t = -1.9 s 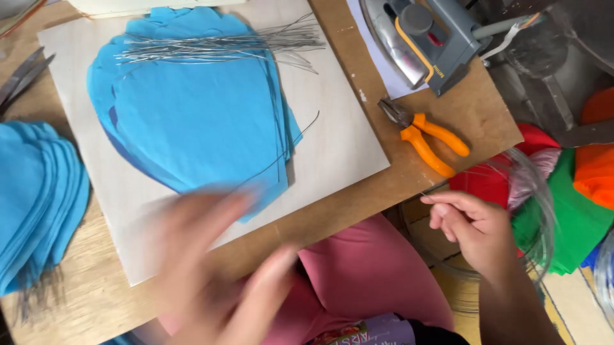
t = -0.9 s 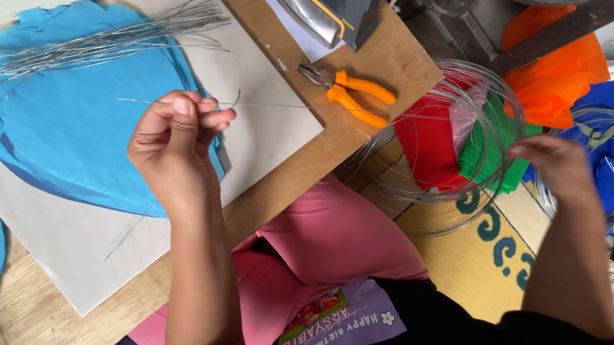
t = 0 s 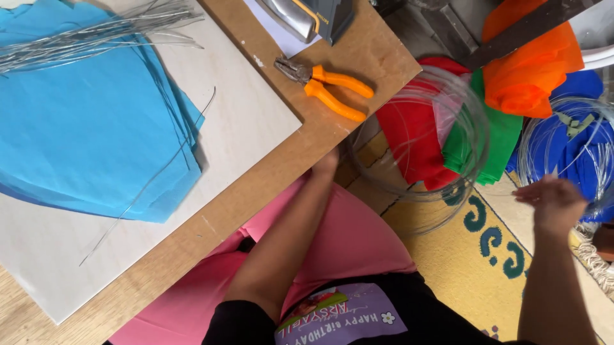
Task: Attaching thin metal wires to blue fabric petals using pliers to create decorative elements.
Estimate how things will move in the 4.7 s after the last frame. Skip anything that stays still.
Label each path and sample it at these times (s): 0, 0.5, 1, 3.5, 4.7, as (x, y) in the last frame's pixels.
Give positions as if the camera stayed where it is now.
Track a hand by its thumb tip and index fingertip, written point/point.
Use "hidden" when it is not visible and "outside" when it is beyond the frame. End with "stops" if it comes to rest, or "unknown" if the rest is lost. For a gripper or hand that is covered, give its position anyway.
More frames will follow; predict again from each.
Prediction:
coil of thin silver wire: (418, 144) (416, 143) (425, 134) (408, 217) (382, 167)
left hand: (358, 132)/(337, 122) (362, 102)/(354, 104) (365, 117)/(368, 124) outside (139, 137)/(128, 128)
right hand: (550, 174)/(530, 185) (482, 215)/(482, 212) (439, 232)/(433, 230) (488, 173)/(483, 174) (223, 161)/(202, 155)

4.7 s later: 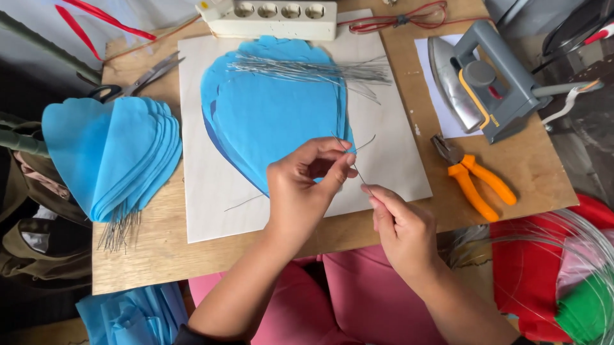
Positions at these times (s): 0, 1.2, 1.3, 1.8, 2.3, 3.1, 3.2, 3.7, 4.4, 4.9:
coil of thin silver wire: (542, 278) (559, 289) (555, 283) (518, 261) (497, 262) (486, 260) (486, 261) (480, 264) (513, 283) (531, 294)
short thin wire piece with bent tip: (261, 196) (371, 182) (378, 140) (355, 162) (354, 190) (340, 181) (340, 180) (331, 145) (358, 158) (295, 198)
left hand: (351, 158)/(348, 150) (383, 110)/(381, 104) (379, 109)/(375, 103) (355, 112)/(358, 100) (351, 119)/(351, 110) (348, 115)/(347, 107) (346, 113)/(344, 108) (313, 95)/(314, 90) (286, 81)/(244, 63) (365, 207)/(367, 208)
right hand: (375, 198)/(362, 187) (382, 177)/(369, 171) (380, 180)/(367, 175) (360, 185)/(352, 184) (359, 189)/(349, 190) (352, 181)/(344, 179) (351, 181)/(343, 178) (347, 179)/(337, 189) (386, 183)/(380, 198) (417, 206)/(407, 218)

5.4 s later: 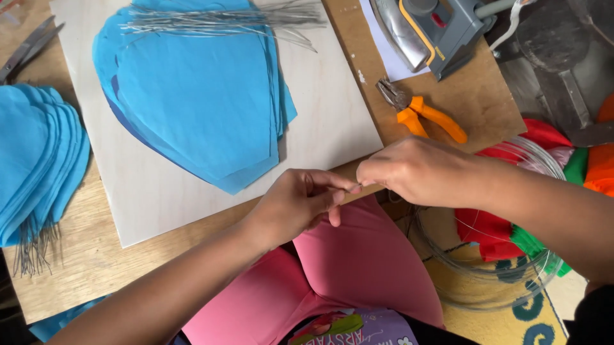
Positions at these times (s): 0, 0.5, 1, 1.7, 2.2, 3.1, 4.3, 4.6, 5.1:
orange-handled pliers: (416, 113) (414, 110) (536, 249) (418, 212) (413, 212) (396, 206) (406, 201) stops
coil of thin silver wire: (491, 222) (485, 213) (476, 204) (468, 205) (464, 208) (455, 203) (444, 200) (442, 198) (438, 199)
short thin wire piece with bent tip: (278, 213) (269, 207) (271, 210) hidden hidden hidden hidden (259, 230) (269, 229)
left hand: (341, 192)/(353, 190) (331, 181)/(349, 182) (336, 175)/(354, 175) (348, 173)/(365, 174) (354, 174)/(370, 175) (357, 184)/(368, 194) (351, 182)/(364, 186) (352, 186)/(365, 189) (351, 206)/(353, 197)
right hand: (374, 166)/(357, 179) (407, 142)/(429, 126) (496, 258)/(468, 256) (412, 226)/(431, 261) (406, 224)/(421, 257) (393, 221)/(387, 219) (397, 210)/(394, 209) (399, 212)/(400, 216) (400, 209)/(411, 221)

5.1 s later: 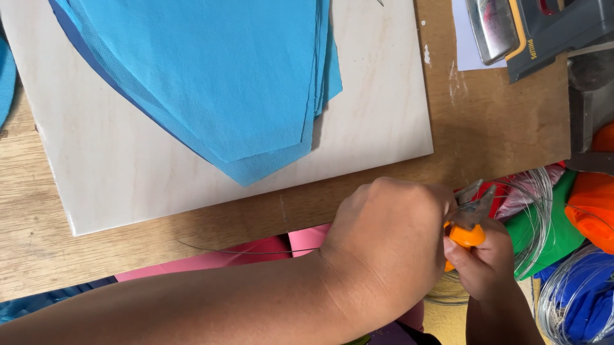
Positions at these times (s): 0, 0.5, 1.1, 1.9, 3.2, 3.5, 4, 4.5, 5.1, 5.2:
orange-handled pliers: (466, 230) (457, 225) (449, 216) (440, 211) (476, 123) (479, 127) stops
coil of thin silver wire: (493, 233) (496, 236) (533, 248) (562, 284) outside outside (588, 313) (556, 292) (578, 308) (581, 306)
short thin wire piece with bent tip: (302, 250) (299, 246) (286, 156) (266, 24) (306, 51) stops
short curved thin wire piece: hidden hidden hidden outside (411, 12) stops
left hand: (424, 246)/(427, 233) (433, 223)/(433, 221) (454, 219)/(474, 231) (387, 84)/(392, 78) (287, 48)/(386, 51) (326, 22)/(354, 38) (272, 110)/(300, 144) (232, 141)/(279, 172) (276, 127)/(306, 154) (268, 116)/(309, 150)
right hand: (447, 237)/(454, 250) (439, 234)/(439, 204) (424, 219)/(421, 228) (418, 218)/(421, 229) (449, 141)/(503, 95) (510, 341)/(532, 319) (534, 242)/(502, 224) (491, 240)/(449, 221) (440, 241)/(403, 218) (435, 237)/(403, 208)

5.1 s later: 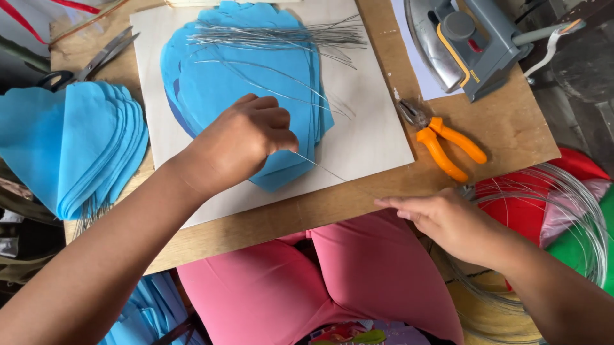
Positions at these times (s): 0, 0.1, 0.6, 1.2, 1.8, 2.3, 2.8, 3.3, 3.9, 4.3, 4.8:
coil of thin silver wire: (526, 251) (525, 248) (523, 243) (529, 243) (531, 241) (516, 236) (513, 234) (513, 234) (511, 231) (512, 235) (515, 234)
short thin wire piece with bent tip: (278, 93) (278, 93) (278, 93) (276, 91) (360, 173) (352, 155) (355, 159) (345, 153) (337, 124) (351, 145) (372, 173)
left hand: (273, 137)/(291, 150) (268, 132)/(293, 148) (288, 132)/(306, 129) (284, 93)/(286, 103) (335, 101)/(347, 92) (339, 135)/(348, 134) (356, 159)/(361, 159) (347, 149)/(352, 149) (343, 133)/(349, 134) (342, 122)/(347, 120) (371, 162)/(371, 160)
right hand: (411, 216)/(378, 201) (405, 212)/(377, 193) (412, 185)/(394, 191) (453, 176)/(437, 171) (382, 187)/(363, 184) (375, 195)/(374, 191) (377, 194)/(373, 188) (373, 199)/(368, 195) (379, 213)/(374, 215) (385, 210)/(374, 216) (385, 192)/(376, 192)

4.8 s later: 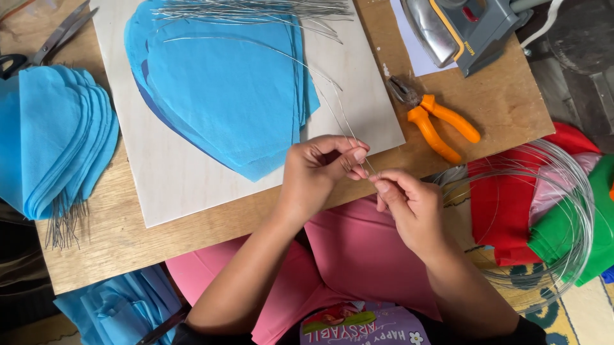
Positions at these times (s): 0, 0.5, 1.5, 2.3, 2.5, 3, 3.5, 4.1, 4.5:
short thin wire piece with bent tip: (365, 165) (366, 173) (362, 177) (359, 177) (359, 176) (353, 166) (358, 173) (324, 158) (293, 199)
left hand: (364, 152)/(364, 150) (365, 155)/(364, 158) (341, 141)/(343, 122) (328, 133)/(337, 128) (325, 132)/(335, 131) (324, 133)/(333, 131) (326, 132)/(334, 130) (263, 119)/(269, 115) (340, 205)/(359, 164)
right hand: (379, 183)/(370, 182) (382, 185)/(370, 193) (380, 195)/(365, 193) (376, 192)/(360, 189) (377, 193)/(362, 188) (376, 182)/(359, 169) (370, 181)/(358, 174) (404, 186)/(393, 186) (399, 190)/(384, 189)

